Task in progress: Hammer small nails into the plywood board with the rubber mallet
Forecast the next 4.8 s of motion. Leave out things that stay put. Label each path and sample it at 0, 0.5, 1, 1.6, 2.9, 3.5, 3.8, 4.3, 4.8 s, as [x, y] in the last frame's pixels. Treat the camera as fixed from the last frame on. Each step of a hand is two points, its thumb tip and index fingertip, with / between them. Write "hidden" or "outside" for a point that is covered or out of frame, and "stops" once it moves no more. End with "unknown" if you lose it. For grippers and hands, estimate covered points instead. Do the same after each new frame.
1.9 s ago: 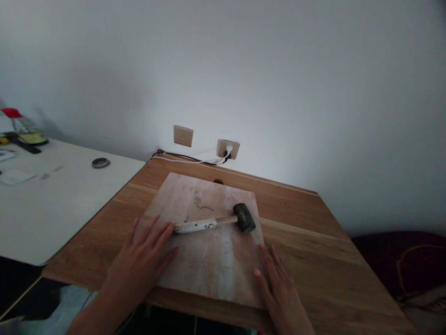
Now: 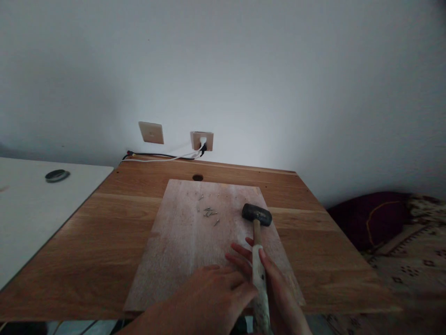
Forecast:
black rubber mallet with white handle: [259, 253] [279, 243] [276, 239] [285, 227] [277, 224] [275, 222] [272, 225] stops
left hand: [258, 329]/[263, 297] [201, 203]/[207, 203] [238, 194]/[244, 193] [243, 196]/[249, 196] [198, 194]/[196, 194] [234, 195]/[240, 195] [233, 196]/[240, 196] [233, 196]/[241, 184] [204, 210]/[207, 211]
right hand: [263, 247]/[242, 239] [266, 225]/[261, 221] [258, 220]/[258, 218] [265, 201]/[269, 207] [256, 201]/[258, 207] [256, 196]/[261, 204] [253, 198]/[257, 206] [248, 199]/[252, 206] [248, 199]/[252, 207]

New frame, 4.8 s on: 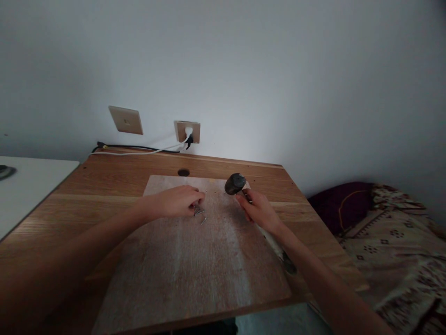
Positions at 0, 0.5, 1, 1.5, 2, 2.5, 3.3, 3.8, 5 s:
black rubber mallet with white handle: [258, 220] [253, 216] [250, 218] [245, 219] [248, 217] [239, 222] [234, 218] stops
left hand: [190, 210]/[193, 211] [213, 191]/[218, 191] [213, 192]/[220, 182] [195, 208]/[197, 210] [200, 204]/[204, 207] [200, 198]/[203, 199] [201, 189]/[205, 190] [203, 189]/[208, 188] [203, 192]/[210, 178]
right hand: [236, 196]/[241, 204] [234, 189]/[241, 199] [229, 193]/[232, 200] [224, 197]/[226, 202] [227, 194]/[230, 200] [224, 195]/[224, 202] [223, 192]/[220, 198] [224, 190]/[220, 194] [217, 195]/[215, 199]

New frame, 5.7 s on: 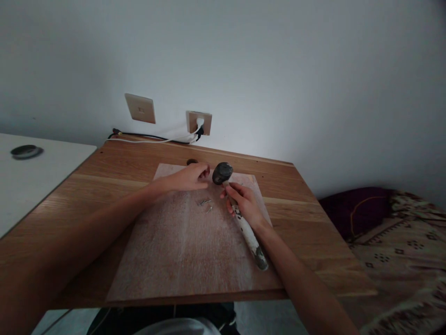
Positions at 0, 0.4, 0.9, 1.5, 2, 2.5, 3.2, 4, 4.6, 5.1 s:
black rubber mallet with white handle: [238, 213] [240, 211] [239, 212] [241, 207] [222, 209] [220, 210] [224, 206] [214, 209] [217, 210] [227, 205]
left hand: [205, 185]/[207, 180] [208, 202]/[208, 203] [203, 178]/[203, 178] [203, 182]/[206, 180] [201, 182]/[206, 168] [198, 204]/[192, 199] [190, 178]/[192, 179] [198, 182]/[204, 172] [196, 182]/[204, 173] [200, 198]/[208, 201]
right hand: [225, 187]/[222, 190] [229, 185]/[227, 190] [229, 185]/[227, 190] [225, 179]/[223, 186] [209, 183]/[210, 188] [207, 183]/[208, 190] [216, 178]/[214, 184] [203, 184]/[202, 189] [203, 185]/[204, 191] [220, 179]/[217, 181]

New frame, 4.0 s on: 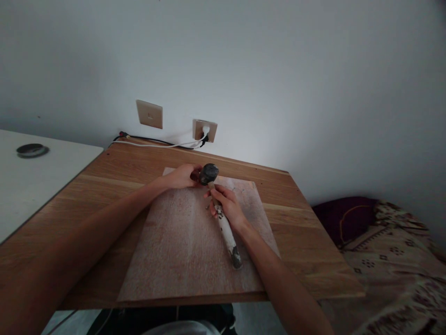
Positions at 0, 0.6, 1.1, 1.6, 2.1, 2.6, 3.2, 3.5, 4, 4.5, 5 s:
black rubber mallet with white handle: [220, 212] [223, 213] [233, 209] [233, 208] [230, 209] [225, 211] [213, 212] [213, 212] [241, 206] [222, 213] [211, 208]
small metal nail: [199, 182] [200, 183] [197, 183] [194, 182] [190, 182] [190, 182] [190, 182] [190, 182] [190, 182] [190, 182] hidden
small metal nail: hidden hidden hidden hidden [193, 180] [192, 183] [188, 183] [189, 183] [182, 182] hidden hidden
left hand: [203, 186]/[208, 177] [201, 187]/[208, 178] [206, 202]/[214, 205] [203, 203]/[207, 205] [194, 182]/[194, 181] [193, 185]/[194, 185] [193, 184]/[198, 171] [193, 186]/[198, 173] [220, 217]/[220, 215] [184, 177]/[187, 176] [185, 184]/[188, 183]
right hand: [211, 189]/[209, 193] [211, 190]/[210, 195] [227, 184]/[223, 186] [229, 183]/[225, 188] [224, 185]/[221, 188] [218, 188]/[215, 189] [200, 187]/[200, 193] [201, 188]/[201, 194] [233, 180]/[229, 181] [214, 187]/[211, 191] [201, 184]/[198, 187]

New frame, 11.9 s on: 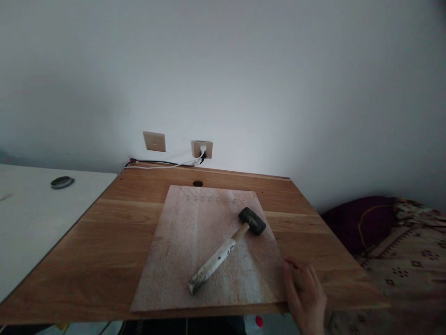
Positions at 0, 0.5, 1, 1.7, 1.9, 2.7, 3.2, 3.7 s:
square plywood board: [212, 240] [217, 236] [277, 229] [238, 229] [219, 229] [209, 231] stops
right hand: [287, 268]/[285, 262] [276, 267]/[269, 255] [342, 263]/[334, 247] [316, 282]/[295, 267] [289, 261]/[278, 252] [237, 181]/[237, 183] [235, 181]/[236, 184] [236, 192]/[233, 192]

